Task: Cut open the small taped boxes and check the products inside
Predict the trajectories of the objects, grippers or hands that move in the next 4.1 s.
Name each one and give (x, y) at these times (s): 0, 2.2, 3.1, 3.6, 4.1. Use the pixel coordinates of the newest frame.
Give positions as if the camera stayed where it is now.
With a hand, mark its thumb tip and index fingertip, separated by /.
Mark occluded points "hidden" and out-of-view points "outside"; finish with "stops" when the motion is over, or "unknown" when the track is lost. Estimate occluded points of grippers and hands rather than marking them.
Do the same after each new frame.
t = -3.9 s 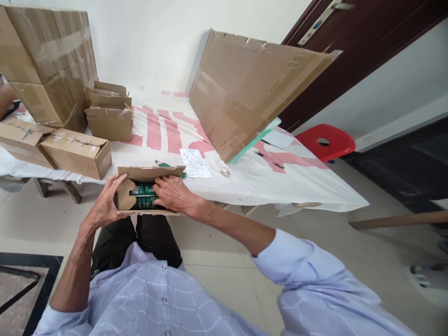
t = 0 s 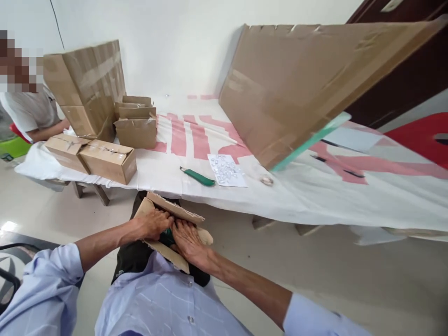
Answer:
small cardboard box with notched flaps: (168, 231) (189, 222) (205, 176) (189, 184) (188, 185)
green lidded jar: (167, 237) hidden (200, 182) (183, 190) (182, 193)
open empty cardboard box: (137, 130) (137, 130) (137, 130) (138, 119) (152, 96)
left hand: (159, 231)/(172, 226) (150, 234)/(160, 187) (136, 147)/(139, 144) (140, 136)/(139, 138) (158, 127)/(156, 123)

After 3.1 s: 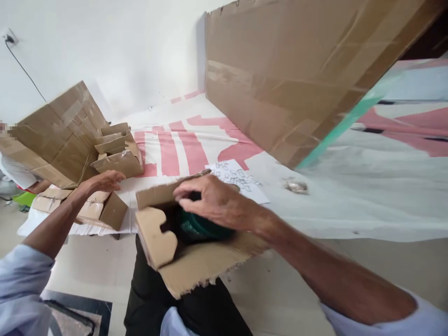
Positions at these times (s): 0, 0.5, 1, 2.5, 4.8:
small cardboard box with notched flaps: (193, 233) (185, 230) (185, 229) (156, 249) (175, 203)
green lidded jar: (199, 222) (180, 249) (181, 253) (143, 149) (109, 139)
open empty cardboard box: (119, 161) (121, 153) (129, 126) (134, 129) (134, 129)
left hand: (119, 190)/(124, 183) (128, 169)/(129, 170) (144, 154)/(142, 149) (126, 201)/(113, 157) (115, 159)/(100, 156)
right hand: (182, 202)/(173, 202) (169, 238)/(164, 217) (174, 243)/(163, 219) (115, 202)/(118, 159) (199, 193)/(223, 200)

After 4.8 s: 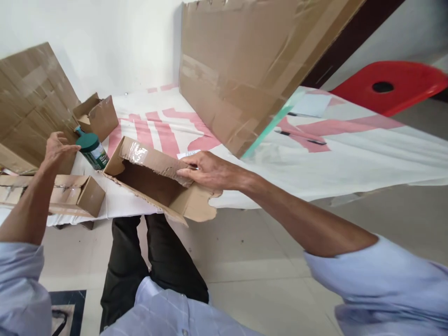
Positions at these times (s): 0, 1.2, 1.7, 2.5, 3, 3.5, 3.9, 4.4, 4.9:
small cardboard box with notched flaps: (155, 179) (94, 155) (86, 134) (93, 132) stops
small taped cardboard box: (74, 195) (74, 195) (74, 195) (74, 195) (80, 199) (118, 202) (122, 202) (118, 208) (123, 206)
left hand: (89, 143)/(70, 139) (120, 165)/(94, 165) (111, 139)/(97, 139) (129, 156)/(125, 143) (92, 192)/(88, 185) (84, 197)/(72, 181) (95, 221)/(95, 188) (117, 229)/(94, 188) (124, 240)/(98, 191)
right hand: (174, 174)/(193, 179) (118, 145)/(122, 149) (163, 185)/(156, 180) (169, 199)/(165, 194) (163, 197)/(160, 193) (160, 193)/(157, 187) (147, 191)/(147, 184) (117, 205)/(115, 199) (131, 193)/(135, 197)

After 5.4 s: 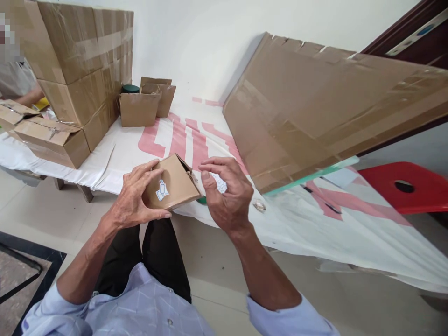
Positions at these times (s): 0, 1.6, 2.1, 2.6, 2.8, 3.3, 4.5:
small taped cardboard box: (171, 184) (172, 178) (172, 173) (176, 178) (173, 179) (180, 179) (190, 182)
left hand: (172, 219)/(166, 171) (157, 198)/(154, 153) (155, 197)/(152, 148) (159, 203)/(146, 155) (165, 207)/(154, 156) (182, 212)/(169, 156) (182, 206)/(182, 161)
right hand: (200, 174)/(192, 174) (234, 170)/(224, 174) (238, 191)/(236, 193) (233, 190)/(234, 196) (233, 181)/(232, 194) (189, 183)/(180, 186) (185, 193)/(185, 202)

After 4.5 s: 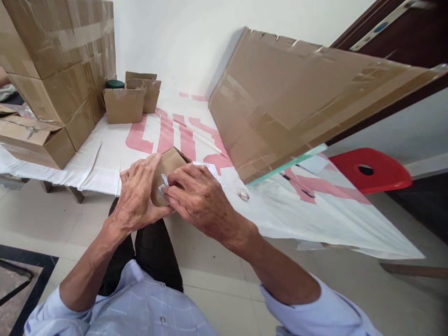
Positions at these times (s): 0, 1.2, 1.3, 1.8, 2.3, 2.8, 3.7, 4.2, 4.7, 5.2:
small taped cardboard box: (170, 177) (175, 176) (176, 176) (154, 175) (137, 175) (119, 182) (118, 220) (141, 195) (141, 204) (143, 208)
green utility knife: (193, 182) (193, 182) (193, 182) (193, 182) (193, 182) (193, 182) (190, 191) (182, 189) (184, 185) (157, 215)
left hand: (167, 202)/(163, 157) (172, 205)/(171, 156) (173, 207)/(172, 158) (149, 199)/(134, 148) (121, 203)/(109, 153) (112, 207)/(85, 161) (74, 214)/(84, 195) (122, 219)/(105, 181) (123, 228)/(111, 200) (123, 232)/(114, 200)
right hand: (168, 188)/(169, 198) (174, 186)/(172, 196) (173, 185)/(172, 197) (241, 168)/(240, 175) (226, 186)/(223, 189) (221, 188)/(217, 193) (192, 204)/(187, 202) (174, 187)/(171, 179) (185, 188)/(184, 188) (173, 207)/(171, 205)

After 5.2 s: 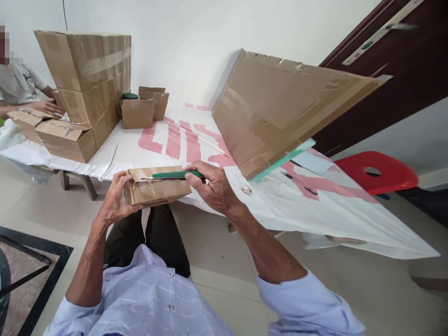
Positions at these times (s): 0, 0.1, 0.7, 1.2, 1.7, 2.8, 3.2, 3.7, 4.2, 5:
small taped cardboard box: (158, 187) (158, 187) (155, 188) (157, 187) (151, 187) (152, 188) (157, 190) (158, 194) (162, 190) (163, 178)
green utility knife: (174, 175) (172, 175) (161, 177) (175, 176) (220, 166) (199, 187) (199, 187) (199, 187) (199, 187) hidden
left hand: (142, 206)/(135, 179) (142, 207)/(136, 179) (141, 208)/(135, 180) (138, 207)/(132, 181) (134, 210)/(124, 173) (138, 212)/(128, 170) (140, 214)/(130, 171) (136, 214)/(136, 178) (146, 201)/(140, 169) (144, 171)/(144, 164)
right hand: (185, 174)/(183, 178) (183, 175)/(181, 178) (173, 177)/(169, 178) (181, 178)/(187, 179) (224, 167)/(219, 168) (151, 186)/(147, 190) (157, 167)/(152, 162) (165, 172)/(169, 179) (162, 168)/(161, 171) (164, 149)/(161, 152)

